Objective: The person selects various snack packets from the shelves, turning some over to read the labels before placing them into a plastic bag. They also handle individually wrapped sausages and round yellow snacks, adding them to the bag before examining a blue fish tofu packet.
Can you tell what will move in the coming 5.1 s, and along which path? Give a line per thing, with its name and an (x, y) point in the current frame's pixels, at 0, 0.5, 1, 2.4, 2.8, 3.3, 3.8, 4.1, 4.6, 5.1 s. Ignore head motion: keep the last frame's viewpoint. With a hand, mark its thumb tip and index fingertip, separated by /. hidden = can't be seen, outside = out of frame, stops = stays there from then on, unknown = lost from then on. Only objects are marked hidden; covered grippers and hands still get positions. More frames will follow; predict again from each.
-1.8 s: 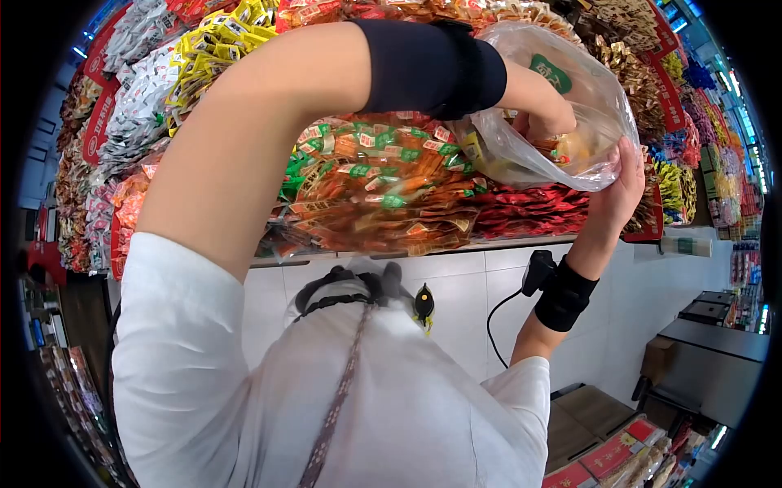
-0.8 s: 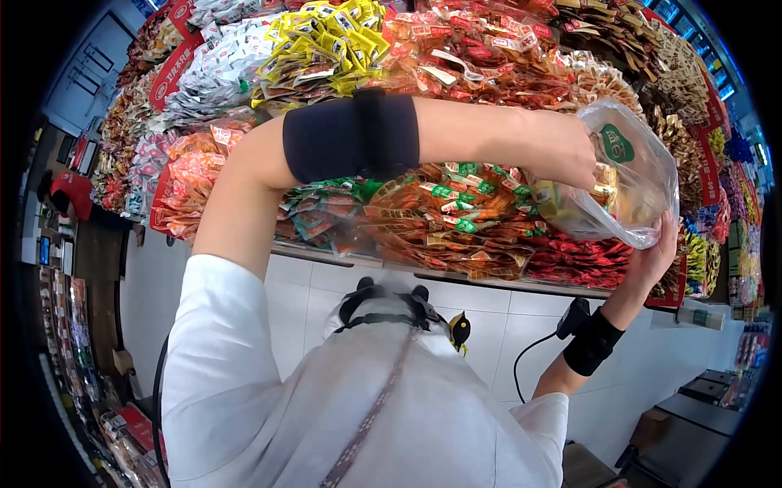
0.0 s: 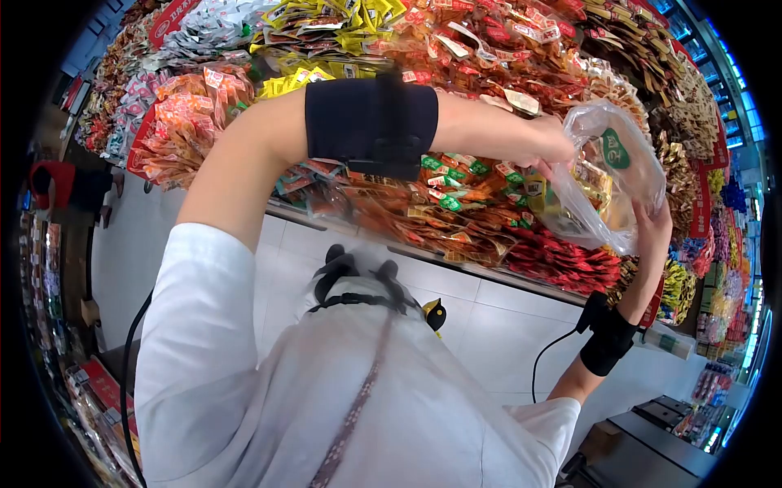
clear plastic bag with green logo: (599, 178) (626, 177) (540, 181) (235, 75) stops
left hand: (579, 154)/(570, 160) (623, 120)/(617, 129) (385, 73)/(412, 94) (165, 100)/(176, 85) (168, 117)/(172, 102) (145, 135)/(146, 122) (125, 134)/(128, 124) (117, 136)/(122, 126) (110, 146)/(113, 138) (107, 140)/(111, 130)
right hand: (639, 197)/(646, 190) (697, 190)/(692, 182) (640, 194)/(660, 157) (292, 52)/(312, 37) (216, 185)/(214, 183) (199, 179)/(201, 179) (149, 151)/(152, 151) (132, 78)/(134, 72) (164, 48)/(167, 45) (121, 40)/(126, 37)

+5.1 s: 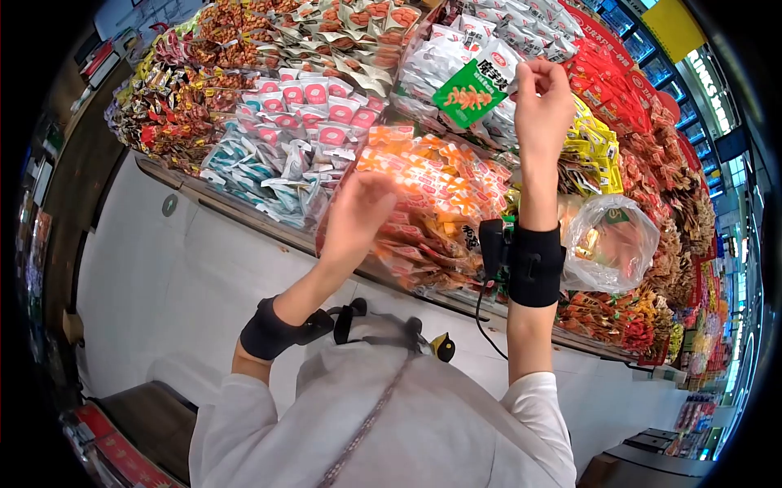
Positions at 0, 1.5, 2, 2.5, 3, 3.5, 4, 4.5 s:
green and white snack packet: (478, 85) (479, 194) (493, 205) (520, 228) (654, 226) (611, 255) (591, 248) (591, 248)
left hand: (391, 198)/(391, 180) (445, 199)/(450, 190) (467, 207)/(474, 199) (500, 233)/(504, 218) (642, 236)/(649, 219) (596, 253)/(609, 242) (624, 254)/(631, 251) (709, 416)/(724, 390)
right hand: (524, 66)/(526, 68) (514, 205)/(509, 198) (527, 211)/(520, 208) (545, 249)/(547, 243) (621, 299)/(636, 283) (623, 295)/(628, 288) (620, 296)/(626, 288) (697, 374)/(718, 354)

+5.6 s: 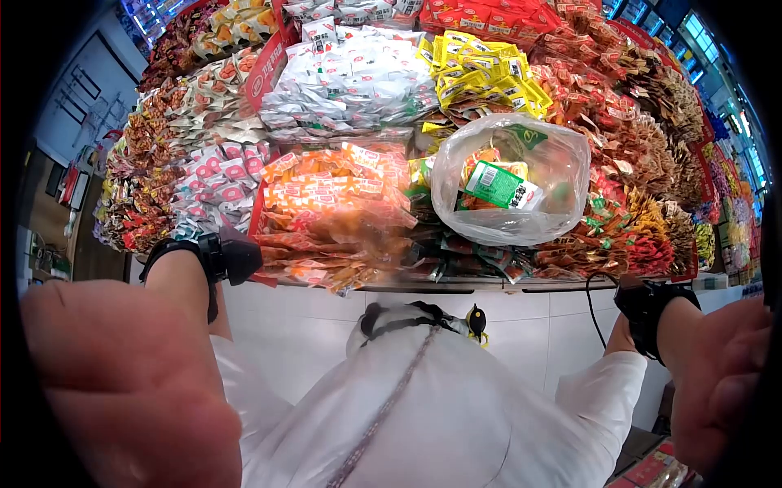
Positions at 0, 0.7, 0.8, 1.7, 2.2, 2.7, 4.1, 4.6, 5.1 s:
white spicy gluten snack packet: hidden hidden hidden hidden hidden hidden (300, 230) (307, 219) (283, 216)
right hand: (660, 434)/(712, 404) (660, 435)/(717, 386) (665, 396)/(717, 324) (342, 213)/(341, 198) (347, 188)/(347, 175) (359, 189)/(355, 178) (296, 235)/(299, 214) (302, 227)/(303, 217) (294, 234)/(289, 214)

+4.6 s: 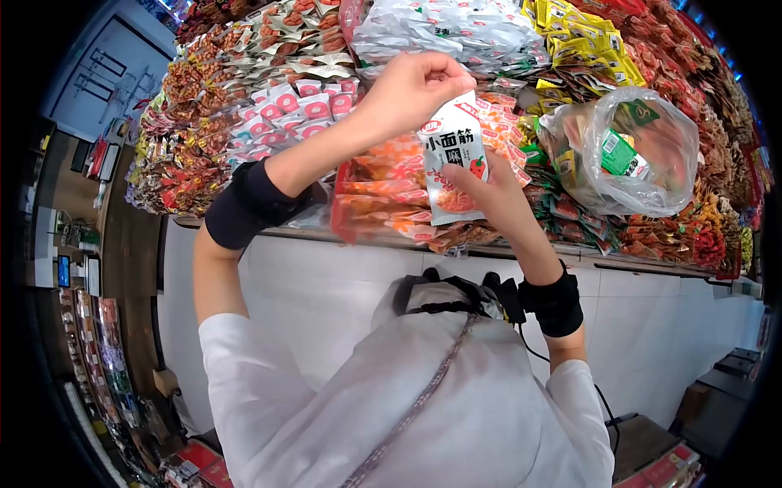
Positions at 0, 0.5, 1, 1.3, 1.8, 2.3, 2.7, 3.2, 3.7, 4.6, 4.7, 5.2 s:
white spicy gluten snack packet: (453, 159) (441, 148) (448, 133) (444, 138) (419, 145) (412, 130) (415, 134) (406, 138) (403, 136) (405, 131) (404, 129) (413, 127)
left hand: (470, 85)/(465, 87) (392, 63)/(414, 58) (421, 151)/(416, 110) (418, 150)/(412, 113) (419, 164)/(415, 142) (425, 150)/(429, 134) (406, 161)/(432, 148) (398, 162)/(426, 153) (391, 154)/(424, 146) (392, 146)/(427, 141) (395, 144)/(427, 140) (410, 147)/(433, 148)
right hand: (449, 168)/(439, 158) (460, 172)/(435, 149) (451, 162)/(459, 141) (461, 152)/(457, 145) (464, 144)/(461, 133) (465, 189)/(458, 147) (461, 207)/(433, 153) (457, 203)/(425, 152) (467, 203)/(457, 147) (471, 195)/(461, 145) (468, 194)/(458, 138) (457, 191)/(432, 138)

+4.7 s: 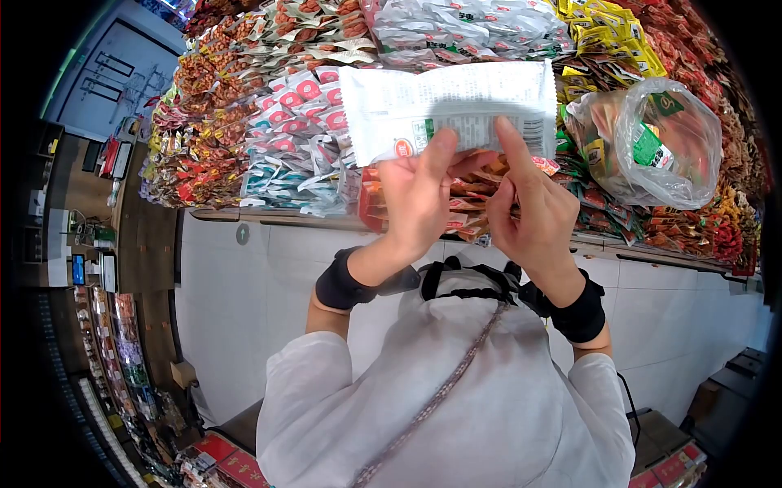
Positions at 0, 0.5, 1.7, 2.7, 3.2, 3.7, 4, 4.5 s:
white spicy gluten snack packet: (448, 111) (454, 110) (450, 108) (443, 114) (496, 173) (540, 180) (665, 112) (692, 156)
left hand: (440, 127)/(471, 124) (452, 131)/(474, 132) (433, 123)/(456, 105) (430, 137)/(439, 122) (482, 192)/(468, 142) (556, 175)/(544, 153) (671, 134)/(658, 81) (673, 152)/(679, 134)
right hand: (510, 181)/(507, 122) (498, 178)/(477, 121) (512, 178)/(503, 122) (501, 185)/(502, 147) (546, 198)/(564, 155) (648, 222)/(676, 191) (727, 182)/(736, 175) (719, 184)/(714, 168)

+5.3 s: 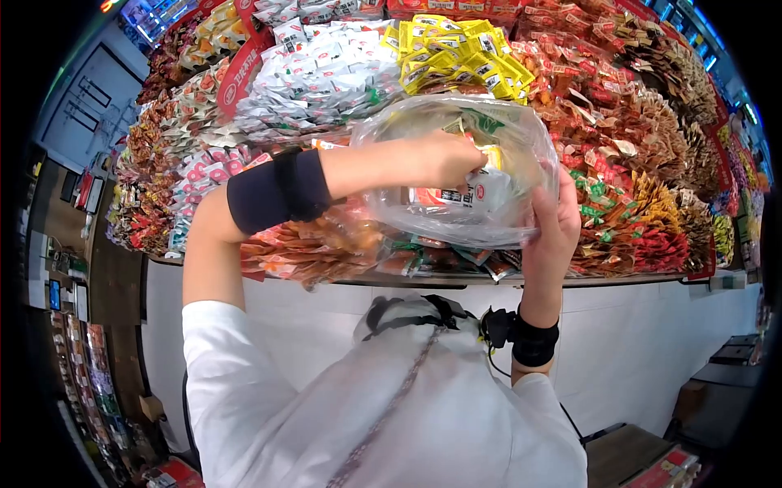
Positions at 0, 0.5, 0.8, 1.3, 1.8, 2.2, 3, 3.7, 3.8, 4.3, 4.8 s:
clear plastic bag with green logo: (458, 173) (456, 172) (463, 181) (448, 168) (468, 143) (486, 131) (479, 128) (480, 127) (474, 122) (466, 124) (466, 124)
green and white snack packet: (465, 172) (465, 172) (465, 172) (465, 172) (468, 157) (459, 144) (475, 148) hidden hidden hidden hidden
white spicy gluten snack packet: (458, 192) (452, 195) (454, 196) (454, 196) (452, 189) (452, 170) (450, 143) (466, 153) (460, 148) (457, 159) (457, 159)
left hand: (465, 190)/(466, 171) (461, 188)/(464, 173) (472, 159)/(482, 118) (381, 121)/(378, 123) (436, 57)/(413, 76) outside/(521, 2) (467, 74)/(456, 22) (402, 99)/(400, 86) (405, 101)/(400, 89) (307, 198)/(303, 169) (250, 221)/(247, 199)
right hand: (541, 185)/(544, 164) (535, 185)/(538, 162) (538, 185)/(540, 162) (531, 172)/(539, 148) (554, 111)/(552, 130) (559, 138)/(527, 179) (491, 185)/(479, 173) (542, 149)/(565, 127) (550, 149)/(565, 131) (406, 237)/(400, 231) (301, 203)/(299, 202)

